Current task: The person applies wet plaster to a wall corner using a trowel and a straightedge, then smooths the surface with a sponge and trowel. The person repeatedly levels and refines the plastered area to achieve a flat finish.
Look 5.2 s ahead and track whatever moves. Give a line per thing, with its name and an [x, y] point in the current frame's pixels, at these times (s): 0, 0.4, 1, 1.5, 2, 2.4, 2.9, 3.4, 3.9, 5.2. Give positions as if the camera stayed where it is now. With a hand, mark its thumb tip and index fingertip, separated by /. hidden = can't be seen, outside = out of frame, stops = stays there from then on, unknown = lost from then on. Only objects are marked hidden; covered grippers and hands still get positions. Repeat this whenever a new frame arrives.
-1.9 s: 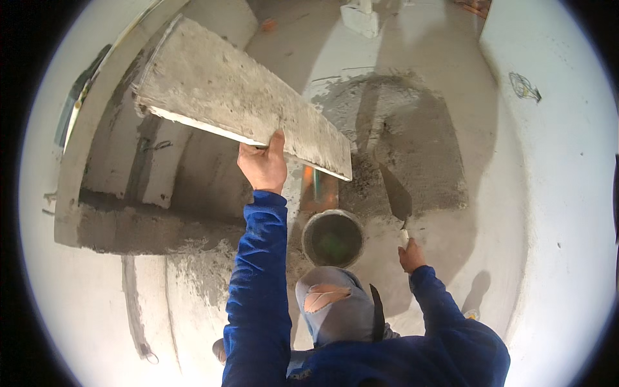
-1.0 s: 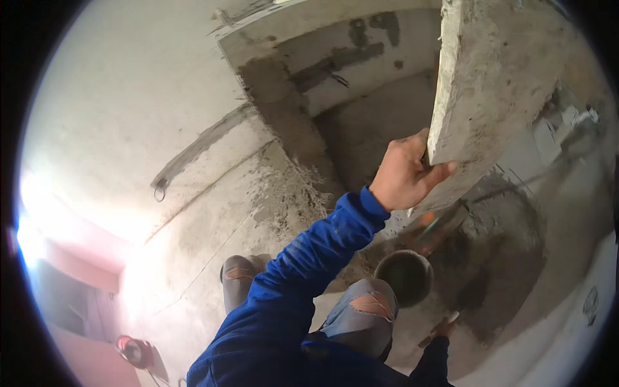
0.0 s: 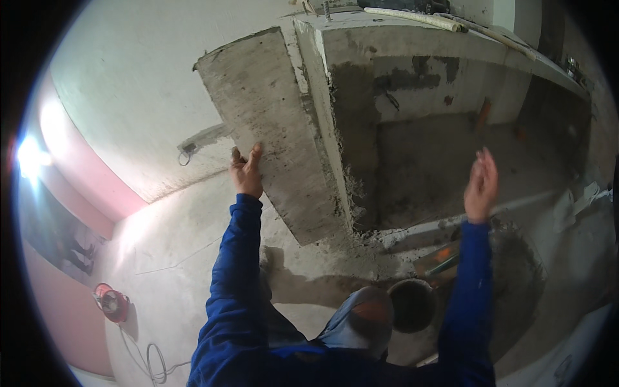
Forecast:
long rectangular plastering board (straightedge float): [276, 140] [284, 141] [287, 137] [290, 136] [293, 141] [284, 127] [286, 128] [291, 132] [286, 128] [284, 119]
left hand: [258, 147]/[251, 143] [263, 139]/[259, 133] [259, 129]/[265, 137] [258, 125]/[268, 125] [267, 131]/[273, 134] [255, 120]/[265, 120] [255, 119]/[266, 116] [267, 128]/[272, 126] [254, 120]/[269, 118] [256, 113]/[271, 112]
right hand: [475, 171]/[482, 156] [367, 33]/[380, 19] [361, 36]/[373, 34] [365, 41]/[373, 40] [367, 35]/[372, 35] [370, 40]/[377, 41] stops

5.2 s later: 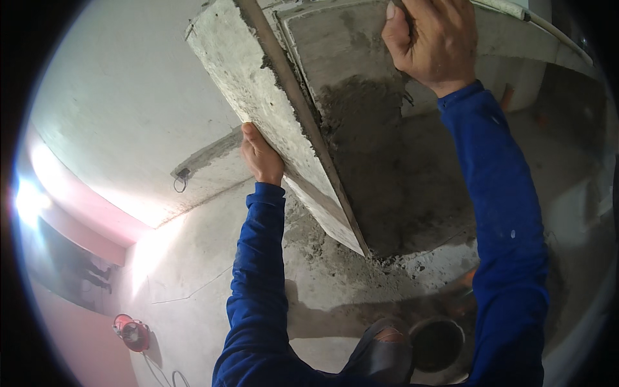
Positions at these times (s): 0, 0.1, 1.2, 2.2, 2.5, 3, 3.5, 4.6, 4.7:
long rectangular plastering board (straightedge float): [280, 131] [284, 134] [311, 149] [300, 146] [298, 104] [303, 138] [244, 182] [274, 136] [273, 135]
left hand: [243, 127]/[264, 123] [252, 129]/[272, 128] [286, 148]/[292, 154] [266, 146]/[280, 150] [247, 110]/[269, 123] [273, 138]/[281, 137] [203, 181]/[219, 178] [221, 131]/[238, 128] [226, 133]/[241, 131]
right hand: [399, 3]/[407, 1] [397, 4]/[406, 3] [426, 3]/outside [428, 6]/outside [420, 9]/outside [423, 13]/outside [397, 15]/[408, 14] [372, 14]/[381, 2] [376, 8]/outside

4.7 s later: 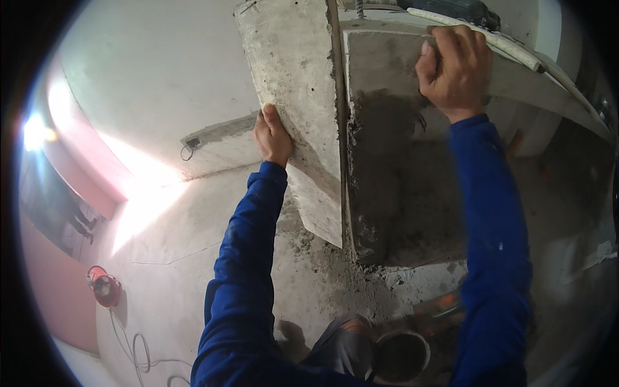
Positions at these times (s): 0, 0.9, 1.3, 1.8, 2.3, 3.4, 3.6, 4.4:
long rectangular plastering board (straightedge float): [305, 121] [316, 110] [290, 108] [297, 137] [306, 110] [317, 127] [314, 119] [295, 132]
left hand: [267, 106]/[275, 110] [270, 96]/[286, 105] [262, 105]/[283, 108] [276, 131]/[286, 128] [275, 106]/[296, 105] [281, 108]/[299, 119] [280, 109]/[293, 123] [269, 115]/[277, 119]
right hand: [422, 43]/[429, 34] [431, 53]/[433, 35] [426, 44]/[437, 40] [427, 48]/[439, 44] [433, 55]/[441, 43] [409, 224]/[425, 217] [314, 251]/[330, 250] [336, 246]/[335, 248]

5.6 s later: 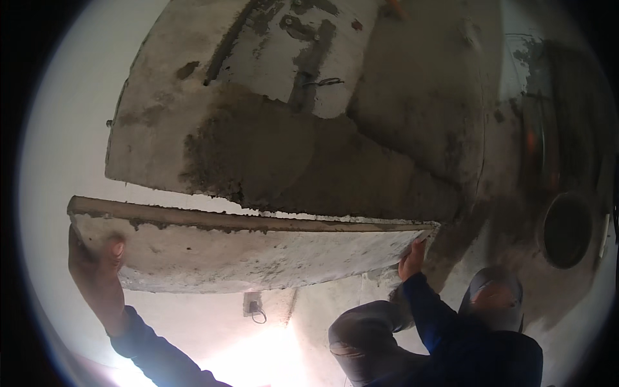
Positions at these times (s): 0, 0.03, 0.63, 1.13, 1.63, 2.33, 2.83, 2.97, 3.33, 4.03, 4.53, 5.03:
long rectangular plastering board (straightedge float): [251, 252] [251, 252] [250, 246] [260, 248] [269, 257] [270, 222] [251, 240] [254, 237] [267, 240] [248, 239] [269, 245] [285, 236]
left hand: [119, 234]/[94, 202] [116, 235]/[90, 201] [122, 238]/[97, 209] [104, 237]/[84, 210] [87, 252]/[69, 228] [167, 209]/[151, 193] [116, 240]/[93, 212] [116, 235]/[90, 205] [110, 231]/[90, 204] [131, 244]/[108, 221] [115, 239]/[95, 211] [170, 208]/[154, 196]
right hand: [416, 239]/[419, 231] [417, 239]/[419, 229] [412, 235]/[411, 224] [408, 234]/[411, 227] [408, 236]/[409, 226] [405, 228]/[408, 223] [410, 228]/[407, 215] [409, 227]/[407, 216] [403, 233]/[409, 222] [408, 234]/[403, 221] [410, 231]/[410, 221] [404, 232]/[408, 226]

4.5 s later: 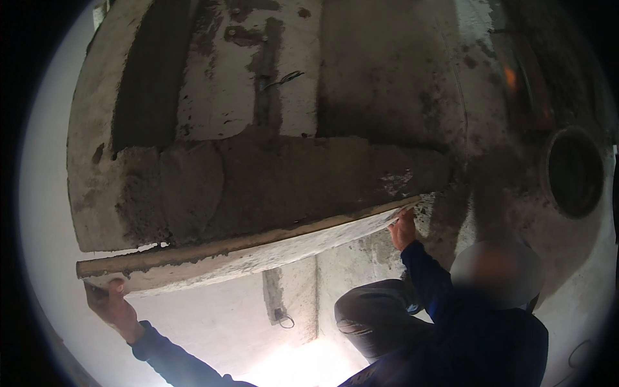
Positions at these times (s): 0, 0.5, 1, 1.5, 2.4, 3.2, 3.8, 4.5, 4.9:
long rectangular plastering board (straightedge float): [247, 256] [270, 244] [247, 254] [265, 246] [258, 250] [276, 245] [261, 250] [267, 254] [269, 242]
left hand: [114, 277]/[97, 259] [159, 242]/[145, 234] [116, 274]/[97, 260] [141, 250]/[129, 244] [115, 273]/[94, 257] [130, 256]/[116, 246] [116, 277]/[93, 264] [109, 286]/[89, 273] [164, 261]/[142, 253]

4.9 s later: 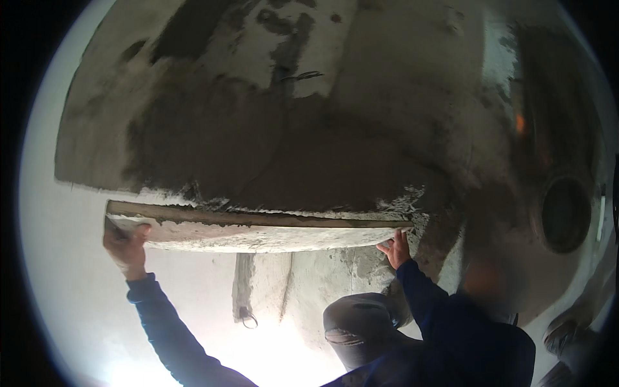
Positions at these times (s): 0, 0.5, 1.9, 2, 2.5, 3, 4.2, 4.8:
long rectangular plastering board (straightedge float): [256, 232] [241, 216] [261, 278] [274, 273] [266, 286] [276, 241] [253, 190] [254, 198]
left hand: [141, 224]/[120, 210] [141, 203]/[115, 181] [210, 256]/[191, 246] [223, 249]/[205, 238] [228, 291]/[199, 276] [293, 259]/[287, 256] [273, 208]/[269, 206] [273, 210]/[265, 208]
right hand: [400, 227]/[396, 227] [402, 218]/[400, 210] [424, 249]/[430, 241] [429, 251]/[435, 243] [447, 228]/[454, 219] [481, 206]/[485, 198] unknown

